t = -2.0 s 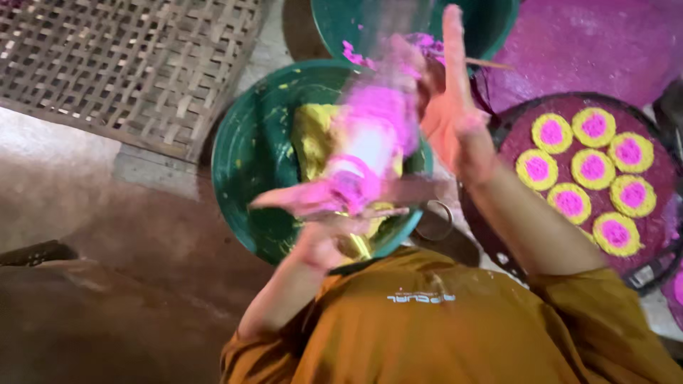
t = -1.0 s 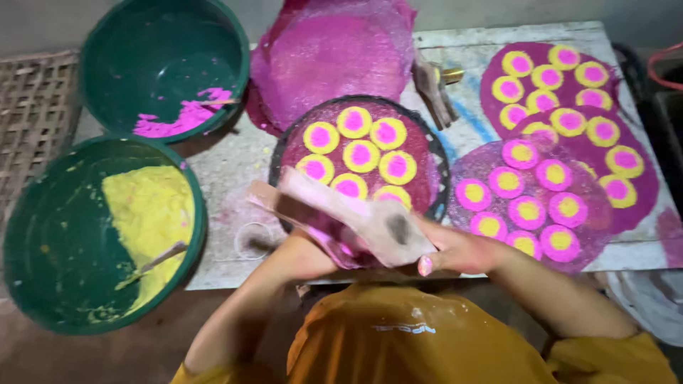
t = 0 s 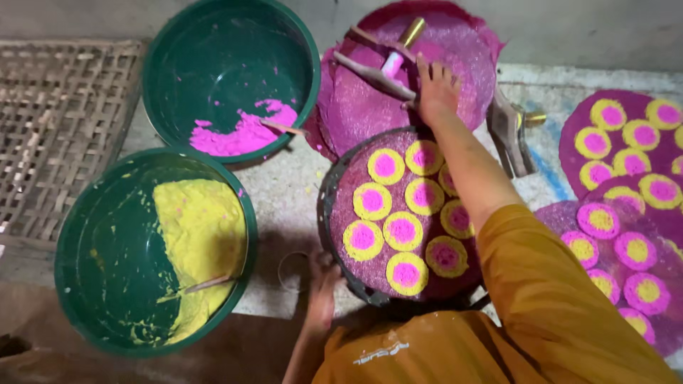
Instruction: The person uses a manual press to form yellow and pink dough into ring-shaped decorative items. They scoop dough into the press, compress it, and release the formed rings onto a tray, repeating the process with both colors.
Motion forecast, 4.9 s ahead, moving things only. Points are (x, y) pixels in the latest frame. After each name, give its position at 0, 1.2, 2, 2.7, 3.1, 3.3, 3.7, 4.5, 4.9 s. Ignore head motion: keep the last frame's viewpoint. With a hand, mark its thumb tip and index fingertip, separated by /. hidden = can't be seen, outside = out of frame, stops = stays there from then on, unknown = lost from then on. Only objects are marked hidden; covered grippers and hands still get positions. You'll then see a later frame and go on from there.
wooden dough press with brass barrel: (391, 66) (423, 77) (423, 77) (423, 77) (423, 77) (423, 77) (412, 88) (433, 140) (400, 254)
dark red mesh mat with yellow-pink dough rounds: (411, 213) (415, 220) (446, 227) outside outside (612, 302) stops
small white ring mold: (296, 272) (296, 272) (296, 272) (296, 272) (296, 272) (296, 272) (296, 272) (364, 259) (378, 251)
left hand: (338, 265)/(324, 243) (342, 208)/(337, 200) (347, 193)/(342, 190) (627, 230)/(628, 229) (587, 202)/(602, 189) (434, 198)/(433, 183) (321, 288)/(299, 279) (343, 254)/(338, 252) (315, 199)/(365, 175)
right hand: (400, 110)/(420, 54) (491, 209)/(498, 205) (518, 190)/(519, 189) outside outside (604, 203)/(614, 191) (436, 133)/(446, 106) (446, 160)/(434, 147) (467, 272)/(441, 298)

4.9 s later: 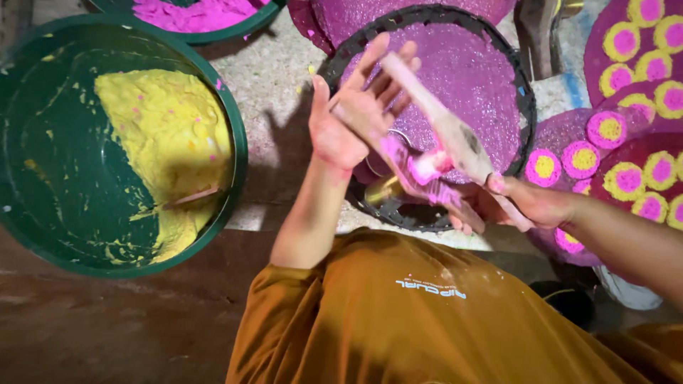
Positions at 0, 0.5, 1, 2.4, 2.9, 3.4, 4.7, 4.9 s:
wooden dough press with brass barrel: (432, 158) (419, 131) (409, 127) (491, 107) (497, 122) (485, 119) (531, 201) (526, 206)
small white ring mold: (388, 154) (388, 154) (388, 154) (386, 160) (387, 126) (389, 89) (384, 183) (384, 183)
left hand: (312, 82)/(380, 47) (332, 88)/(341, 64) (328, 82)/(339, 76) (387, 190)/(371, 123) (421, 111)/(397, 31) (397, 63)/(401, 50) (478, 245)/(501, 227) (481, 247)/(492, 233)
right hand: (495, 177)/(453, 205) (477, 141)/(472, 165) (462, 144)/(466, 174) (536, 156)/(496, 148) (513, 150)/(484, 164) (521, 134)/(482, 164) (501, 193)/(492, 247) (503, 212)/(495, 248)

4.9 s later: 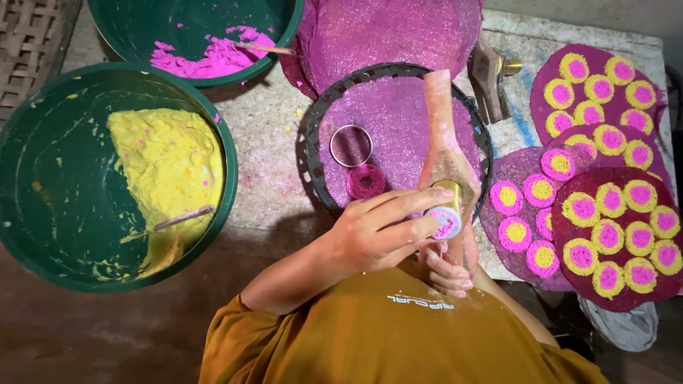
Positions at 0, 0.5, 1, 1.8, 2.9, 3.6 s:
wooden dough press with brass barrel: (448, 179) (444, 177) (485, 169) (463, 178) (479, 189) (476, 189)
left hand: (435, 238)/(438, 219) (432, 233)/(436, 213) (314, 144)/(292, 118) (411, 241)/(403, 193) (420, 249)/(438, 233) (414, 241)/(428, 223)
right hand: (461, 223)/(454, 251) (474, 277)/(465, 282) (521, 200)/(448, 218) (475, 202)/(446, 249) (487, 226)/(473, 281) (484, 242)/(477, 292)

